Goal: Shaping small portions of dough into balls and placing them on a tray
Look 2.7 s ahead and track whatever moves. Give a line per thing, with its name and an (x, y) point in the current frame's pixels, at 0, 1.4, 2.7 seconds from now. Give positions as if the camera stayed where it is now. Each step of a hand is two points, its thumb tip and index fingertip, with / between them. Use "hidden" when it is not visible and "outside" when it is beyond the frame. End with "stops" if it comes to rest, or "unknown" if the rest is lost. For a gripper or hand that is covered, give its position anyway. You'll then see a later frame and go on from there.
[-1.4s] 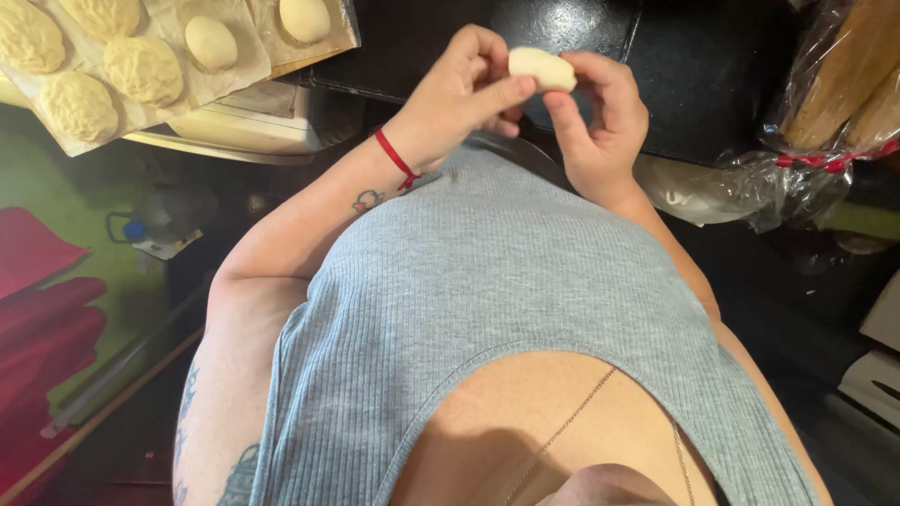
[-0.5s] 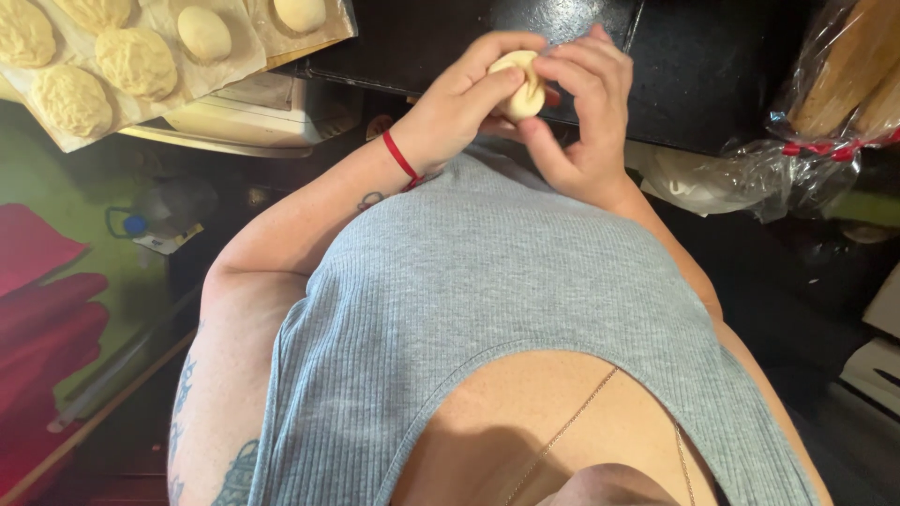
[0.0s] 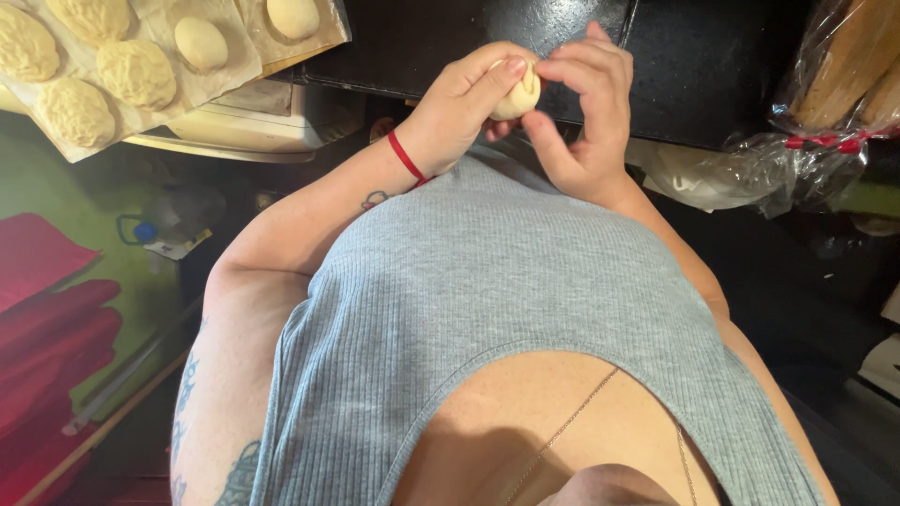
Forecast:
pale dough portion: (516, 89) (544, 81) outside
left hand: (521, 62)/(542, 79) (550, 41)/(588, 34) (477, 36)/outside
right hand: (529, 110)/(541, 69) (540, 98)/(530, 53) (586, 15)/outside

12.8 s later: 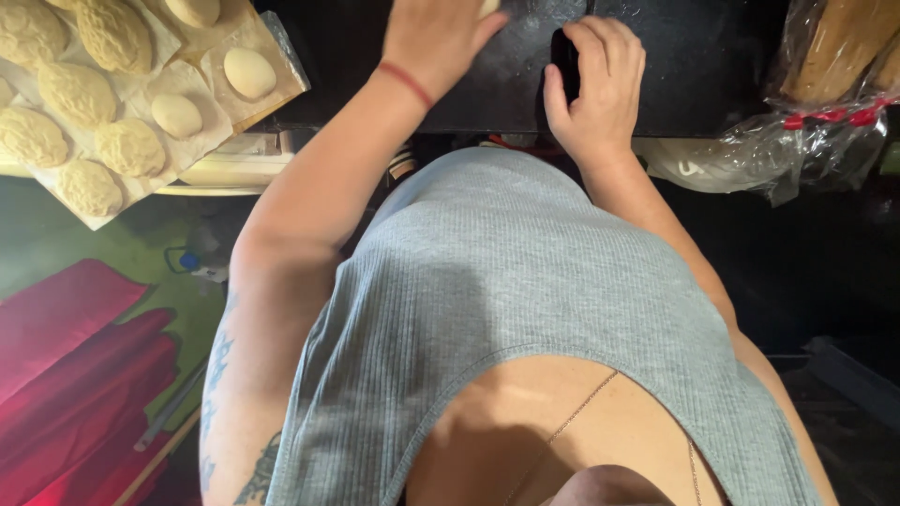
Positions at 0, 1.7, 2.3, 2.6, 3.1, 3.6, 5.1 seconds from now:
pale dough portion: hidden hidden hidden hidden (469, 54) (470, 53) (468, 80)
right hand: (552, 64)/(568, 28) (550, 66)/(568, 31) (548, 69)/(562, 34) (548, 69)/(559, 34) (547, 70)/(560, 36) (547, 72)/(560, 39) (476, 99)/(460, 54)

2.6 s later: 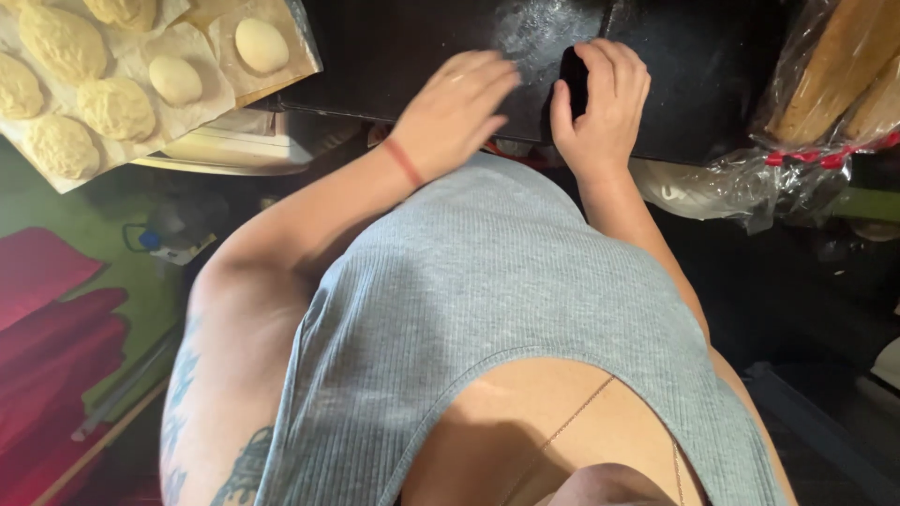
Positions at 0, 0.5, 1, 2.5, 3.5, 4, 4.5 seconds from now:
pale dough portion: hidden (486, 60) (488, 59) (490, 84) (500, 77) hidden hidden
left hand: (504, 118)/(518, 75) (485, 77)/(502, 44) (472, 85)/(479, 30) (473, 74)/(484, 68) (401, 57)/(394, 67) (412, 42)/(390, 79) unknown
right hand: (563, 83)/(577, 51) (562, 84)/(578, 54) (562, 86)/(578, 56) (500, 102)/(486, 57) (498, 100)/(505, 52) (473, 61)/(488, 66) (467, 64)/(494, 47)

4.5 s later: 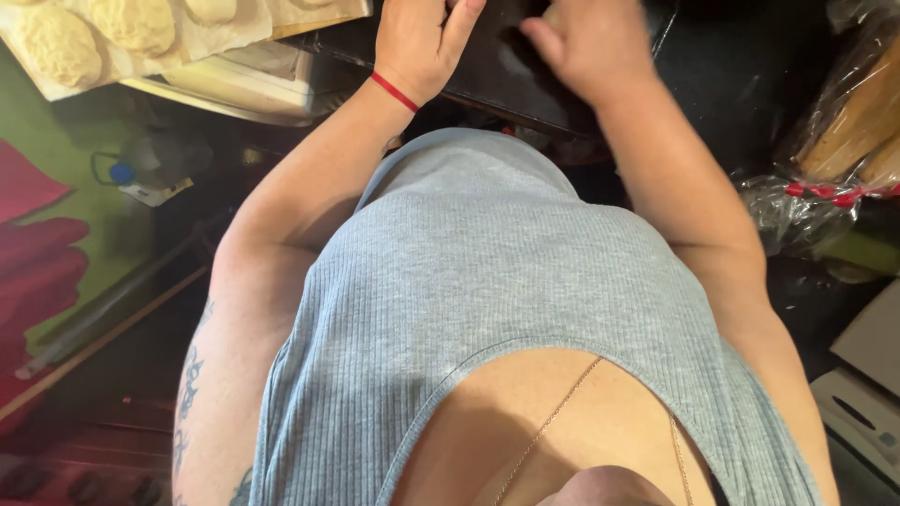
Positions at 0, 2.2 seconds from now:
right hand: (525, 30)/(558, 16) (516, 40)/outside

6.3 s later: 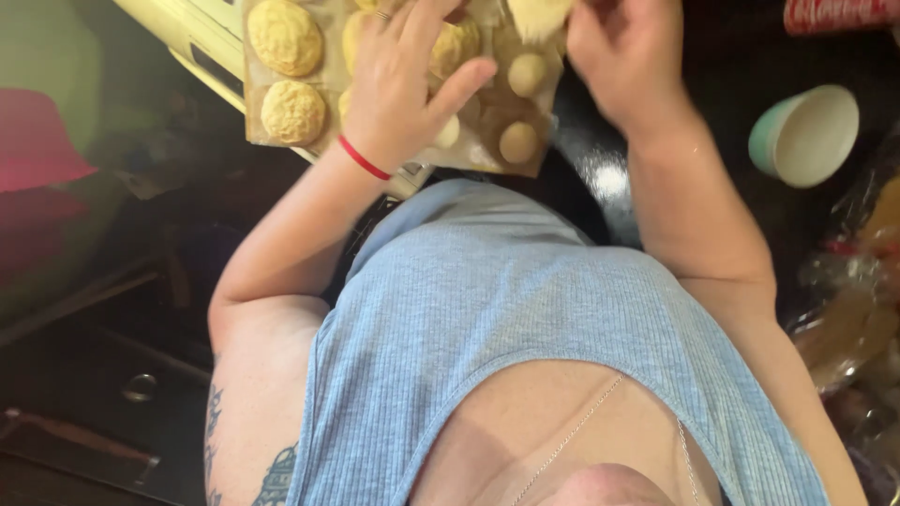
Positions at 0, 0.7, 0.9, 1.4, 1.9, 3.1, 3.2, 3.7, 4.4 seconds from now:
pale dough portion: (539, 15) (696, 211) (703, 208) (679, 215) (672, 219) (683, 217) (669, 216) (674, 224) (694, 226)
left hand: (489, 60)/outside (677, 209)/(681, 183) (701, 238)/(708, 182) (669, 224)/(710, 208) (646, 225)/(694, 221) (693, 228)/(694, 218) (678, 222)/(683, 215) (696, 248)/(683, 226) (685, 229)/(669, 203)
right hand: outside/(576, 4) (697, 234)/(712, 228) (702, 237)/(714, 228) (648, 243)/(705, 227) (659, 254)/(721, 241) (668, 241)/(685, 236) (659, 247)/(702, 247) (685, 244)/(701, 239) (702, 245)/(729, 234)

